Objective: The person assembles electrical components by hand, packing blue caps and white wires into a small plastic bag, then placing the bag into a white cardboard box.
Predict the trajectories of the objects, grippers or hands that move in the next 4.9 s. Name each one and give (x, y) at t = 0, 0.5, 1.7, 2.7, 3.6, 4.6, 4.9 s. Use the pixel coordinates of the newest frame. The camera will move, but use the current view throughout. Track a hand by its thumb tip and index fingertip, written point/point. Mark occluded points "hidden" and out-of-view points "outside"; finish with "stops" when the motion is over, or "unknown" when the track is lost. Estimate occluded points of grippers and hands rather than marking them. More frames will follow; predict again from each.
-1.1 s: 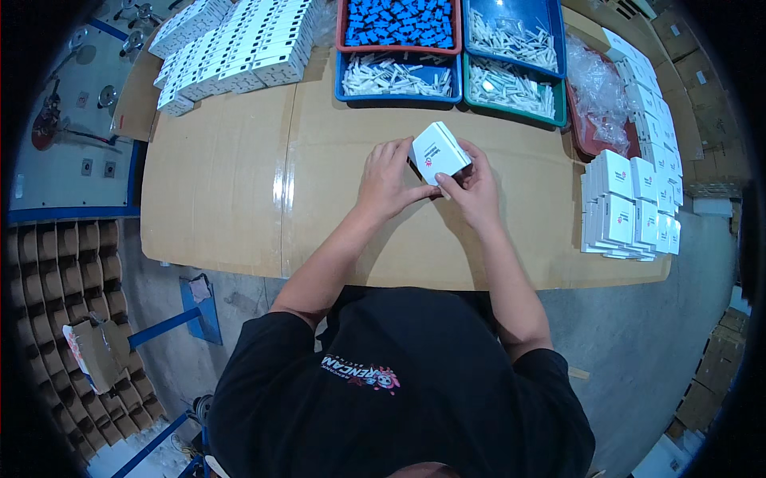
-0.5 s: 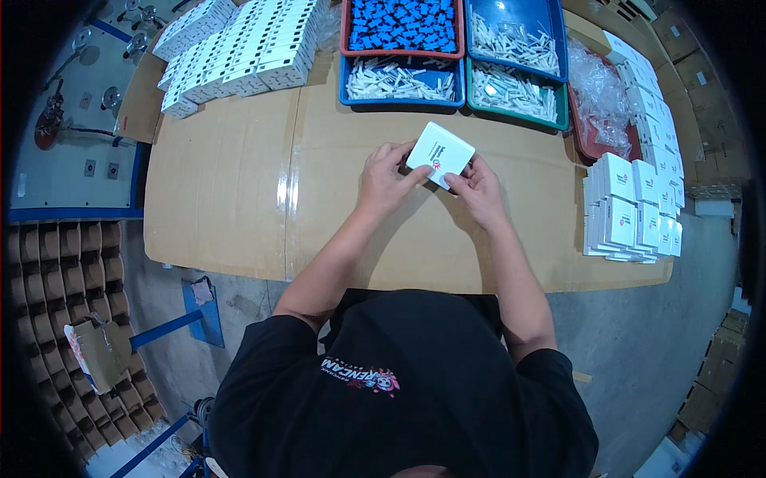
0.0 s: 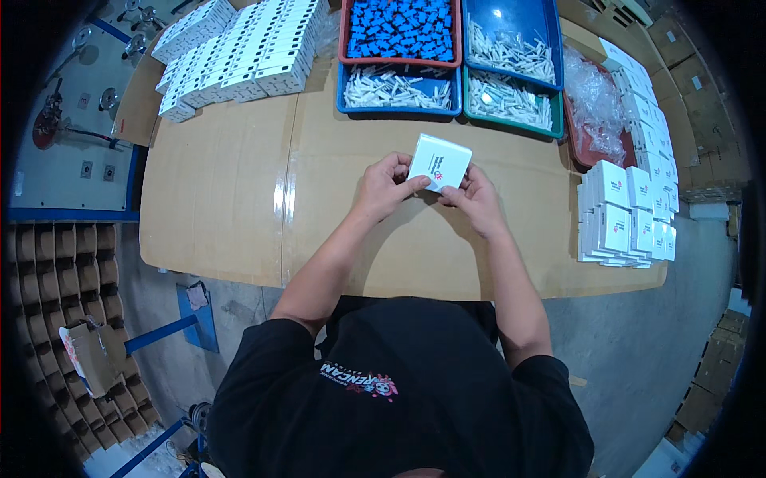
small white cardboard box: (439, 164) (437, 170) (434, 175) (427, 191) (435, 191) (433, 187) (442, 179)
left hand: (425, 181)/(416, 167) (427, 192)/(424, 176) (428, 195)/(421, 177) (422, 184)/(422, 179) (433, 194)/(432, 178) (430, 196)/(431, 177) (433, 196)/(433, 170)
right hand: (445, 188)/(449, 161) (439, 196)/(441, 171) (436, 189)/(450, 145) (427, 177)/(436, 176) (453, 167)/(447, 163) (432, 187)/(449, 182) (455, 160)/(453, 158)

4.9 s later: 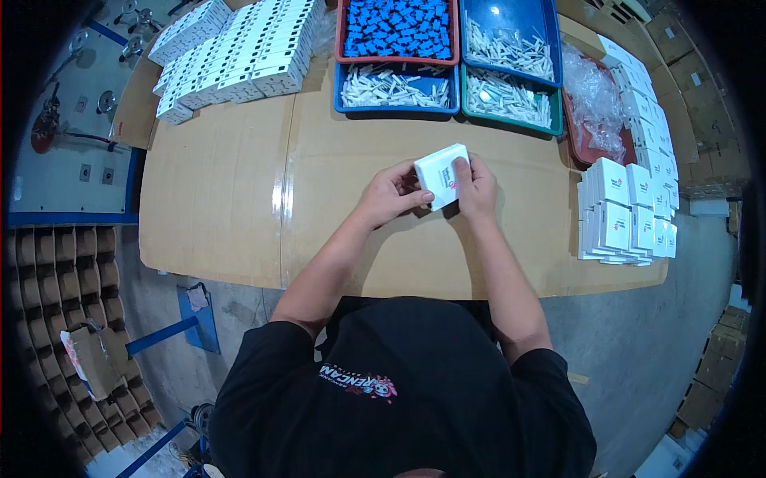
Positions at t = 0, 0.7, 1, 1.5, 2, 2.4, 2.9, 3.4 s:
left hand: (432, 195)/(432, 168) (446, 203)/(426, 147) (436, 195)/(432, 154) (432, 172)/(436, 162) (439, 183)/(447, 167) (438, 183)/(445, 166) (439, 196)/(447, 152) (435, 193)/(446, 156)
right hand: (454, 158)/(452, 156) (445, 174)/(446, 156) (430, 221)/(443, 155) (422, 223)/(440, 152) (427, 216)/(449, 153) (427, 216)/(450, 152) (430, 210)/(455, 146) (433, 204)/(457, 145)

